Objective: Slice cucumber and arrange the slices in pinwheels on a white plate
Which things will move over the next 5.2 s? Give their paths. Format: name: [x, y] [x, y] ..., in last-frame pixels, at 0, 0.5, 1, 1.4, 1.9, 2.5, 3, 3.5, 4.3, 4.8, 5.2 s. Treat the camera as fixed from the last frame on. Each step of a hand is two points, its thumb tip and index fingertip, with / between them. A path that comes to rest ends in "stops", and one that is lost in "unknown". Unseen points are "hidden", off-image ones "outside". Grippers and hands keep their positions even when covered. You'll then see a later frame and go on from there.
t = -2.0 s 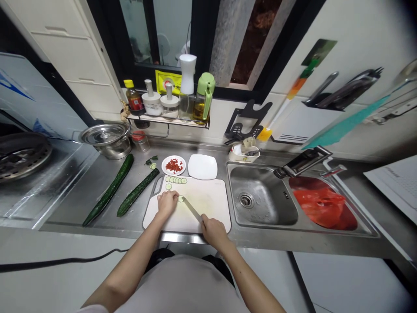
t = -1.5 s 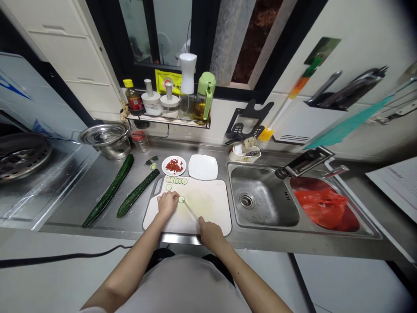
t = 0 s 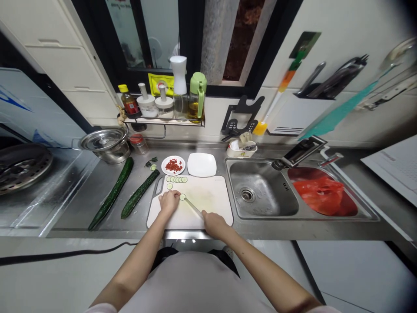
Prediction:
kitchen knife: [197, 210] [194, 207] [194, 203] [201, 206] [208, 200] stops
cucumber slice: [182, 197] [182, 197] [183, 197] [183, 197] [184, 197] [172, 189] [170, 187] [170, 188] hidden hidden hidden
cucumber slice: [185, 179] [185, 179] [185, 179] [185, 179] [185, 179] [185, 179] [185, 179] [185, 179] [185, 180] [185, 181] [186, 194]
left hand: [177, 195]/[180, 195] [177, 195]/[180, 195] [177, 196]/[180, 196] [177, 196]/[180, 195] [182, 195]/[183, 195] [169, 188]/[170, 188] [166, 187]/[168, 186] [167, 187]/[168, 186] [183, 181]/[184, 179] [182, 182]/[185, 180] [183, 192]/[187, 191]
right hand: [209, 223]/[204, 218] [205, 217]/[200, 213] [206, 209]/[201, 207] [209, 213]/[208, 213] [215, 209]/[214, 209] stops

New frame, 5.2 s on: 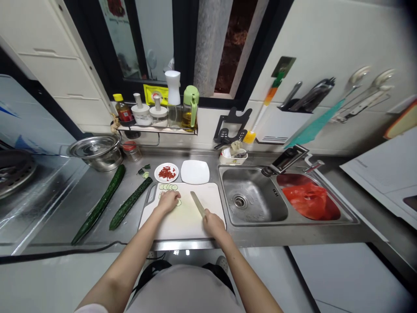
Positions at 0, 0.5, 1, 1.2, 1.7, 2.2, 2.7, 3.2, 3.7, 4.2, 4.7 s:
kitchen knife: [200, 208] [192, 216] [191, 217] [190, 217] [190, 215] [188, 214] [190, 215] [190, 214] [189, 211] [190, 209] [198, 211]
right hand: [207, 218]/[205, 215] [199, 227]/[197, 225] [199, 226]/[197, 225] [199, 227]/[196, 225] [200, 225]/[195, 222] [198, 224]/[193, 220] [199, 226]/[195, 223] [198, 225]/[194, 221] [200, 218]/[195, 216] [202, 211]/[197, 212] [204, 218]/[203, 218]

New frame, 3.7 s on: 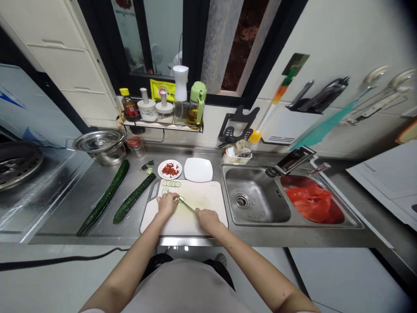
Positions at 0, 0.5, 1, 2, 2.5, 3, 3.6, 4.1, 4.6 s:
kitchen knife: [192, 209] [193, 206] [200, 208] [201, 204] [200, 204] [200, 204] [201, 205] [196, 211] [192, 215]
cucumber slice: [181, 199] [181, 199] [181, 199] [165, 194] [166, 193] hidden hidden [165, 193] [165, 193]
cucumber slice: [178, 183] [178, 183] [178, 183] [178, 183] [178, 183] [178, 183] [179, 188] [179, 201] [179, 202]
left hand: [177, 199]/[179, 197] [177, 199]/[179, 197] [177, 200]/[179, 195] [162, 195]/[164, 193] [163, 193]/[164, 190] [176, 186]/[176, 181] [175, 189]/[177, 186] [173, 200]/[177, 198] [175, 201]/[178, 199]
right hand: [203, 216]/[198, 214] [205, 209]/[200, 210] [206, 216]/[206, 216] [207, 215]/[205, 212] [207, 216]/[204, 212] [206, 216]/[204, 213] [206, 216]/[204, 213] [203, 220]/[201, 219] [200, 226]/[197, 223]

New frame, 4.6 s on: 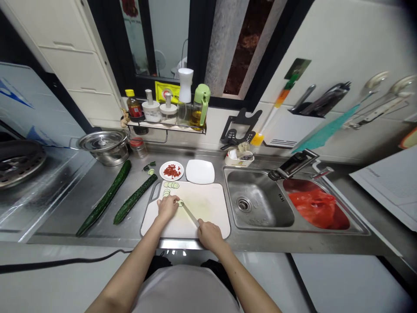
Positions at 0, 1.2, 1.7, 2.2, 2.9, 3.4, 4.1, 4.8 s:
kitchen knife: [194, 217] [191, 215] [192, 216] [193, 214] [193, 211] [198, 210] [207, 207] [207, 203]
cucumber slice: [180, 203] [180, 203] [180, 203] [181, 203] [181, 203] [181, 202] [181, 203] [170, 202]
left hand: [176, 203]/[179, 200] [177, 202]/[179, 201] [176, 203]/[179, 200] [177, 202]/[179, 200] [177, 203]/[179, 201] [177, 203]/[178, 201] [179, 201]/[179, 200] [168, 201]/[169, 200]
right hand: [202, 228]/[199, 226] [201, 226]/[197, 222] [202, 228]/[198, 224] [203, 226]/[198, 223] [206, 215]/[202, 216] [207, 211]/[204, 212] [214, 215]/[213, 217] [213, 212]/[211, 211]

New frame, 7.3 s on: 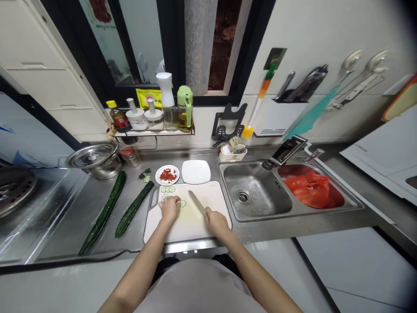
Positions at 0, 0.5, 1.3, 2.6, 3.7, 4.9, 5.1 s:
kitchen knife: [201, 208] [197, 216] [194, 215] [194, 212] [197, 207] [204, 204] [205, 205]
cucumber slice: [182, 203] [183, 204] [183, 203] [182, 203] [183, 203] [173, 208] [167, 207]
left hand: [178, 203]/[180, 201] [179, 202]/[181, 201] [179, 202]/[181, 200] [179, 202]/[181, 201] [179, 202]/[181, 201] [170, 208]/[173, 207] [163, 207]/[166, 204]
right hand: [206, 214]/[206, 213] [205, 224]/[203, 223] [205, 226]/[200, 222] [204, 221]/[199, 218] [208, 209]/[204, 209] [211, 215]/[209, 212] [211, 215]/[209, 212]

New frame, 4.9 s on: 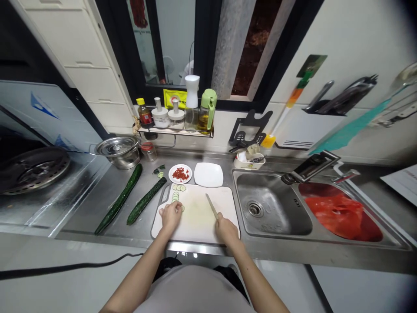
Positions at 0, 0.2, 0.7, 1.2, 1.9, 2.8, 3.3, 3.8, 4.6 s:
kitchen knife: [214, 210] [214, 210] [214, 210] [214, 210] [214, 210] [214, 211] [213, 214] [207, 222] [207, 220]
cucumber slice: [182, 208] [176, 205] [174, 204] hidden hidden [174, 204] hidden hidden hidden
cucumber slice: [182, 188] [182, 188] [182, 188] [183, 188] [191, 199] [189, 210] [191, 207] stops
left hand: [180, 207]/[182, 206] [173, 205]/[175, 202] [174, 201]/[175, 199] [182, 189]/[182, 186] [190, 198]/[189, 197] [188, 212]/[189, 210] [193, 210]/[187, 205] [191, 208]/[189, 205] [189, 207]/[189, 206]
right hand: [219, 222]/[218, 219] [219, 222]/[218, 219] [220, 222]/[218, 219] [220, 223]/[218, 219] [220, 223]/[218, 219] [220, 223]/[217, 220] [220, 224]/[218, 222] [216, 231]/[214, 230] [219, 230]/[214, 228]

